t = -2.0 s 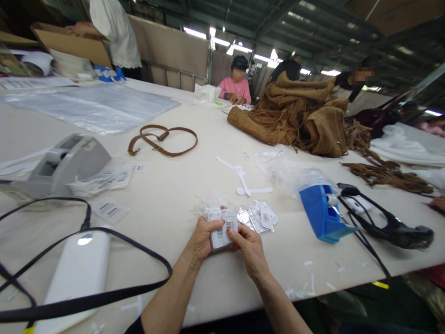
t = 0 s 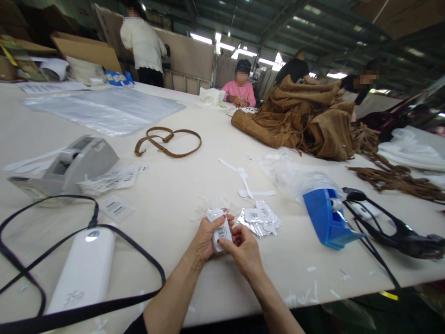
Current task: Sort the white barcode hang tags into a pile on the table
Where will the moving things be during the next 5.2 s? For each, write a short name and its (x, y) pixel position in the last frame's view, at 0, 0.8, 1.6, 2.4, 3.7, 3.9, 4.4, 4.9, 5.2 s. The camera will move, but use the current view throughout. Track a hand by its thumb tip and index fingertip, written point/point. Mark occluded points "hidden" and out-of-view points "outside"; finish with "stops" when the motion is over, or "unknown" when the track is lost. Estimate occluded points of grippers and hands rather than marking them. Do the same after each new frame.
right hand: (226, 236)/(234, 235) (259, 221)/(264, 218) (251, 225)/(255, 222) (243, 221)/(243, 227) (246, 224)/(252, 222) (230, 229)/(235, 234) (258, 219)/(263, 220) (242, 223)/(243, 229) (247, 224)/(252, 221)

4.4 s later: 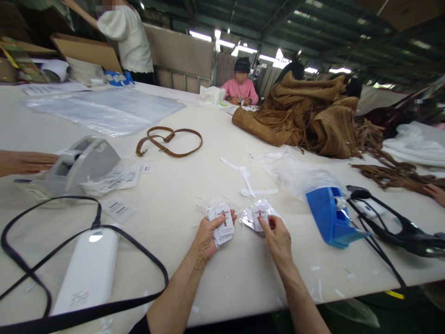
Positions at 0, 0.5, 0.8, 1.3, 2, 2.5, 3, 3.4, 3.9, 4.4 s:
right hand: (260, 218)/(264, 219) (244, 222)/(245, 228) (248, 223)/(253, 221) (235, 227)/(237, 234) (227, 231)/(233, 236) (247, 221)/(245, 226) (231, 231)/(237, 236) (242, 224)/(243, 231) (232, 230)/(239, 232) (254, 218)/(252, 222)

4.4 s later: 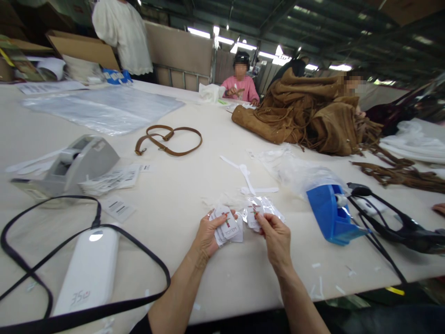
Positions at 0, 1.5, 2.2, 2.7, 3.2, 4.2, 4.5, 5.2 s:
left hand: (229, 216)/(226, 210) (229, 217)/(226, 208) (229, 216)/(227, 208) (230, 217)/(229, 208) (232, 219)/(225, 210) (221, 208)/(228, 208) (224, 211)/(232, 211) (226, 214)/(219, 205)
right hand: (255, 216)/(253, 220) (262, 213)/(261, 219) (271, 210)/(275, 209) (228, 228)/(235, 236) (245, 220)/(242, 224) (235, 228)/(238, 228) (229, 230)/(234, 237) (288, 209)/(284, 213)

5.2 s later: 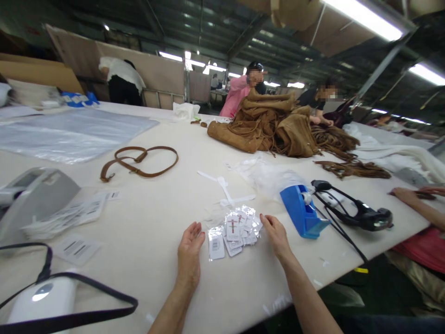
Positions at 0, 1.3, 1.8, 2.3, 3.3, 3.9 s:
pile of white barcode hang tags: (238, 230) (230, 237) (231, 240) (229, 240) (229, 241) (253, 230)
left hand: (205, 231)/(197, 222) (223, 229)/(216, 222) (220, 231)/(215, 223) (219, 234)/(214, 225) (218, 236)/(214, 226) (201, 292)/(207, 266)
right hand: (263, 215)/(263, 218) (228, 222)/(233, 225) (223, 227)/(227, 229) (222, 226)/(228, 225) (222, 230)/(227, 226) (254, 226)/(258, 221)

